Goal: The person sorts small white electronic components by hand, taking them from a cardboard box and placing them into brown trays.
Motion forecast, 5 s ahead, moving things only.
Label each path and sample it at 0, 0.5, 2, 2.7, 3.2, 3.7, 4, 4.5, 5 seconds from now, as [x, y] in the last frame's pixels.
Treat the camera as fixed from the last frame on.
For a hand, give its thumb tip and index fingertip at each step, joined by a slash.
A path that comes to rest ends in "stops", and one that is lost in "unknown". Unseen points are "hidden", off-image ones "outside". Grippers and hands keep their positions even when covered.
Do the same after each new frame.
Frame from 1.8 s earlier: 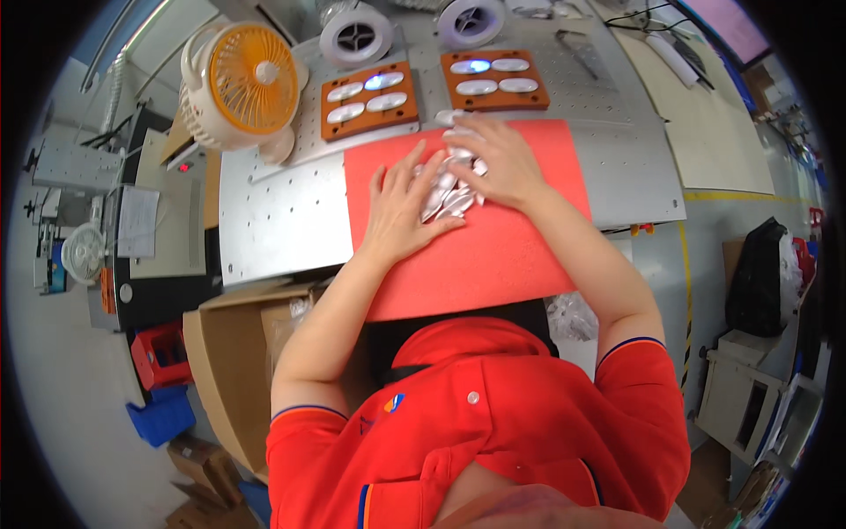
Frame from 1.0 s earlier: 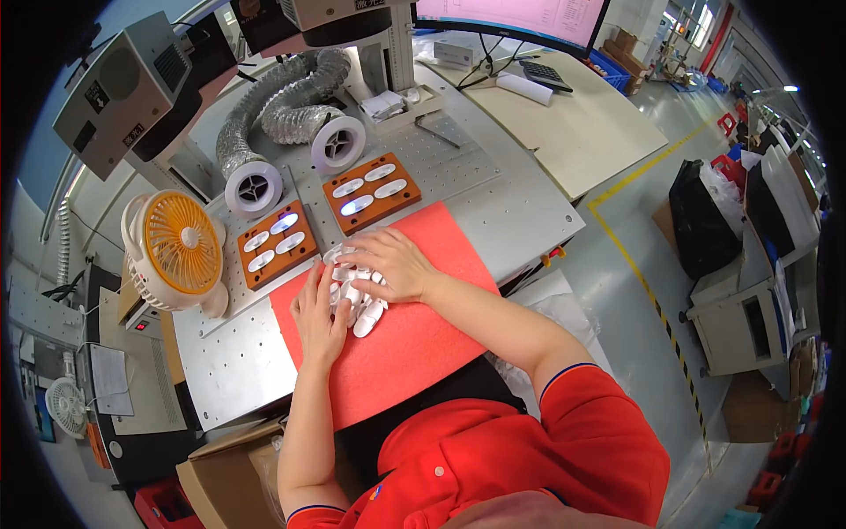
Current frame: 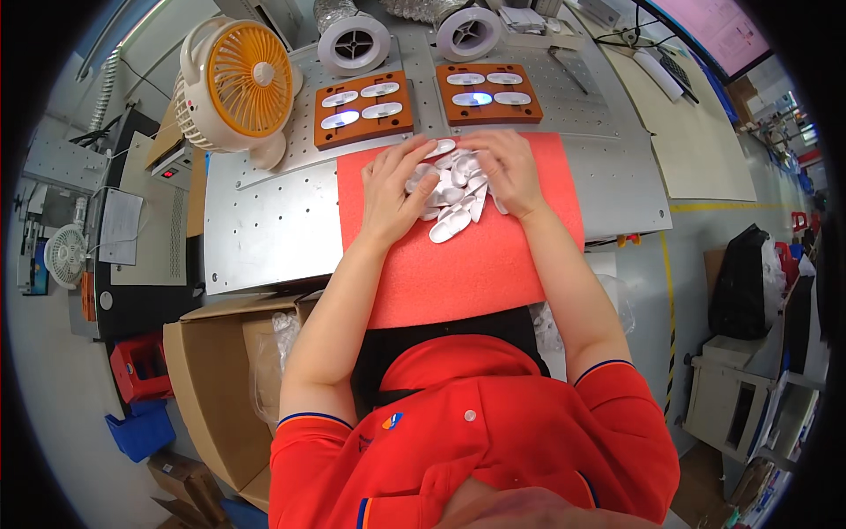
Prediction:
white oval plastic part: [340, 119] [340, 119] [340, 119] [340, 119] [340, 119] [340, 119] [340, 119] [333, 107] [336, 94]
white oval plastic part: [472, 99] [472, 99] [472, 99] [472, 99] [472, 99] [472, 99] [472, 99] [468, 85] [464, 74]
right hand: [474, 158]/[466, 147] [480, 149]/[470, 150] [482, 148]/[471, 152] [482, 148]/[471, 151] [482, 148]/[470, 153] [483, 147]/[471, 150] [479, 148]/[472, 144] [468, 98]/[464, 93] [470, 81]/[464, 75]

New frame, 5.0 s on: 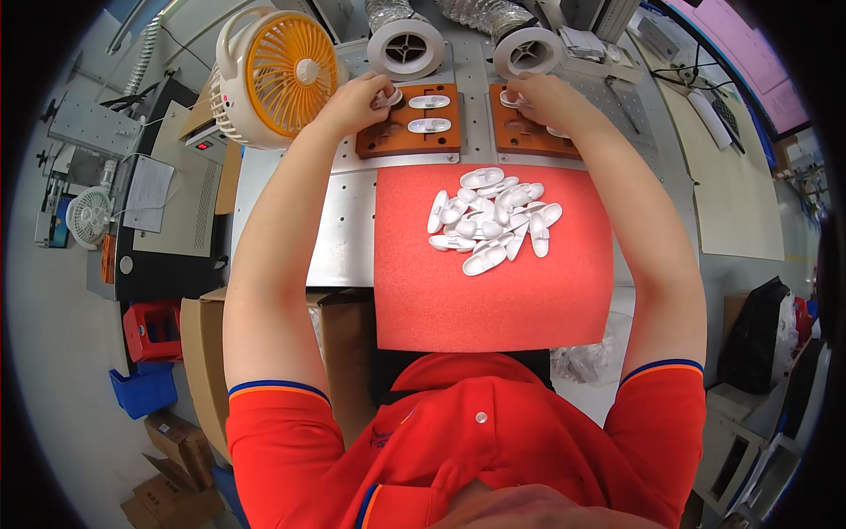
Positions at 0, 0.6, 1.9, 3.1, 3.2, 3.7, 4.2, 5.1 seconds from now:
white oval plastic part: [389, 98] [440, 95] hidden hidden hidden hidden hidden hidden
white oval plastic part: [381, 101] [433, 92] hidden hidden hidden hidden hidden hidden
white oval plastic part: [512, 99] [557, 102] hidden hidden hidden hidden hidden hidden
white oval plastic part: [516, 97] [556, 99] hidden hidden hidden hidden hidden hidden
white oval plastic part: hidden hidden hidden [417, 186] [419, 193] [389, 102] stops
white oval plastic part: hidden hidden hidden [540, 195] [517, 159] [418, 99] [428, 104] [428, 104]
left hand: [383, 108]/[388, 92] [422, 109]/[431, 93] [598, 343]/[628, 321] [391, 178]/[410, 172] [401, 184]/[416, 181] [381, 115]/[389, 101] [414, 143]/[411, 135] [516, 118]/[519, 107]
right hand: [521, 104]/[515, 96] [573, 111]/[559, 94] [621, 348]/[614, 337] [550, 208]/[543, 203] [525, 179]/[519, 169] [429, 113]/[420, 100] [509, 174]/[498, 164] [559, 116]/[550, 104]

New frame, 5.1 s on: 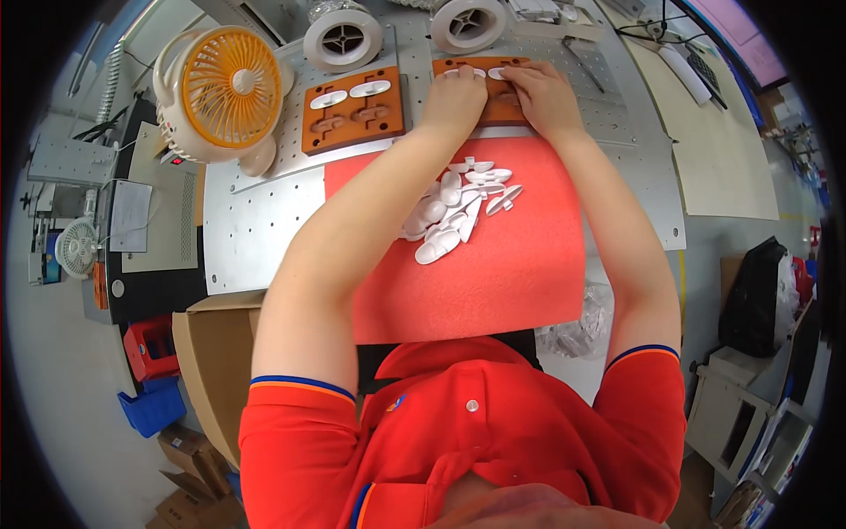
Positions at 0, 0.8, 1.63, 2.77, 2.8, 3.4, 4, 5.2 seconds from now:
pile of white oval parts: [457, 206] [457, 206] [457, 206] [457, 206] [457, 206] [457, 206] [457, 206] [441, 187]
white oval plastic part: hidden [386, 200] hidden [323, 127] stops
white oval plastic part: hidden [471, 153] [535, 136] [467, 99] stops
white oval plastic part: hidden hidden hidden [421, 186] [421, 185] [396, 183] [380, 109] [368, 113]
white oval plastic part: hidden hidden hidden [455, 188] [452, 186] [499, 131] [514, 94] [513, 98]
left hand: [469, 89]/[472, 78] [397, 199]/[397, 182] [369, 192]/[380, 185] [424, 190]/[439, 173] [424, 188]/[437, 171] [376, 185]/[390, 184] [378, 123]/[386, 108] [420, 183]/[414, 149]
right hand: [515, 82]/[503, 70] [489, 156]/[474, 144] [539, 146]/[530, 128] [476, 189]/[456, 185] [476, 188]/[457, 183] [511, 140]/[507, 127] [529, 103]/[517, 90] [499, 140]/[487, 131]

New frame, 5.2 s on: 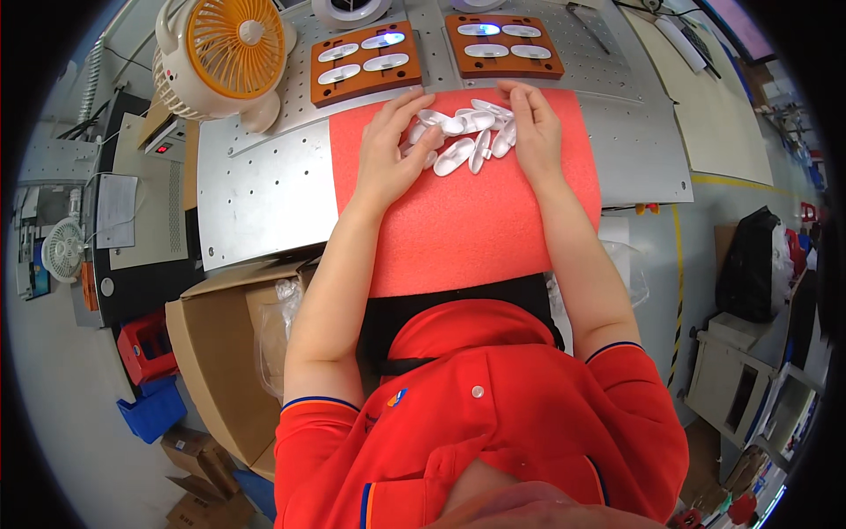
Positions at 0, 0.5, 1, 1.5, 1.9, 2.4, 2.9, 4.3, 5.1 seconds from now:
left hand: [439, 132]/[431, 99] [420, 116]/[430, 103] [396, 109]/[418, 101] [405, 113]/[425, 107] [412, 115]/[428, 110] [416, 118]/[428, 114] stops
right hand: [517, 91]/[502, 84] [508, 109]/[494, 90] [477, 123]/[464, 105] [475, 123]/[463, 107] [476, 122]/[464, 109] stops

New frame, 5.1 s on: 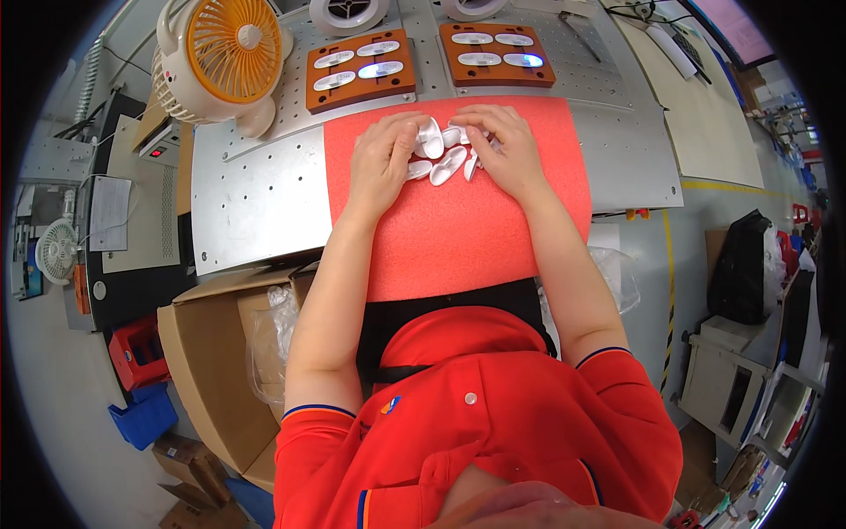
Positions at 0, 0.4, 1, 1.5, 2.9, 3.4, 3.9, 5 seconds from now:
white oval plastic part: [334, 58] [334, 58] [334, 58] [351, 36] hidden hidden hidden hidden
white oval plastic part: [334, 81] [334, 81] [345, 77] [346, 34] hidden hidden hidden hidden
white oval plastic part: [478, 58] [478, 58] [481, 38] [483, 25] hidden hidden hidden hidden
white oval plastic part: hidden hidden hidden hidden hidden hidden [427, 138] [388, 140]
handful of white oval parts: hidden hidden hidden hidden [658, 220] [598, 290] hidden hidden
left hand: [414, 127]/[425, 123] [403, 126]/[415, 120] [335, 83]/[345, 77] [351, 50]/[353, 34] [652, 283]/[669, 221] [557, 245]/[569, 206] [417, 131]/[405, 110] [387, 146]/[381, 135]
right hand: [469, 131]/[460, 123] [471, 127]/[460, 116] [478, 64]/[470, 57] [490, 31]/[480, 19] [662, 218]/[653, 204] [610, 294]/[603, 288] [522, 159]/[505, 148] [522, 124]/[524, 113]

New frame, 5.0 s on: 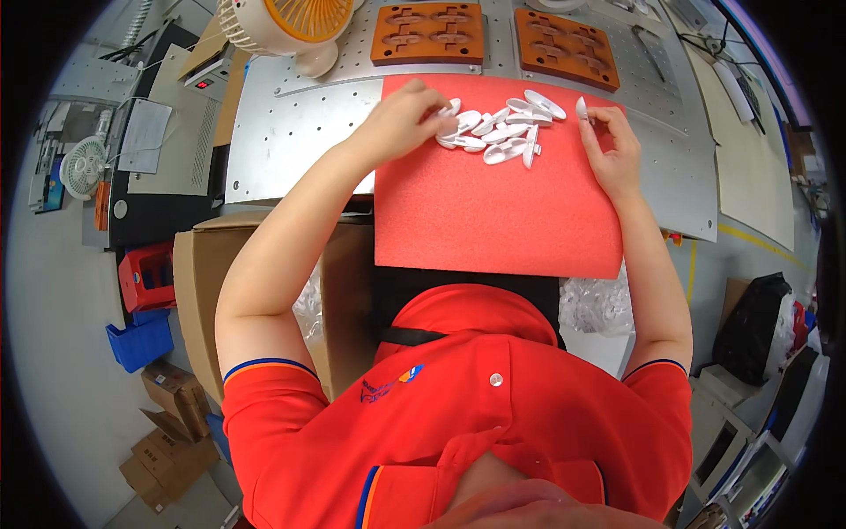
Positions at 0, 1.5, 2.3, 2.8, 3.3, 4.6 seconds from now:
white oval plastic part: [448, 108] [407, 21] stops
white oval plastic part: [582, 110] [453, 19] stops
white oval plastic part: hidden [504, 40] [548, 31] stops
white oval plastic part: hidden [565, 58] [588, 42] stops
white oval plastic part: hidden [457, 150] [457, 150] [426, 54] [415, 43] [394, 43]
white oval plastic part: hidden [523, 108] [523, 104] [530, 61] [546, 50] [547, 55]
white oval plastic part: hidden hidden hidden [505, 140] [505, 140] [459, 43]
white oval plastic part: hidden [532, 119] [532, 119] [532, 119] [532, 119] [586, 62]
left hand: [446, 114]/[441, 103] [500, 48]/[499, 41] [467, 96]/[477, 83] [419, 69]/[426, 59] [427, 58]/[438, 40] [447, 60]/[461, 47]
right hand: [581, 124]/[585, 114] [569, 67]/[568, 60] [544, 99]/[537, 86] [536, 75]/[534, 66] [557, 68]/[550, 53] [595, 75]/[587, 63]

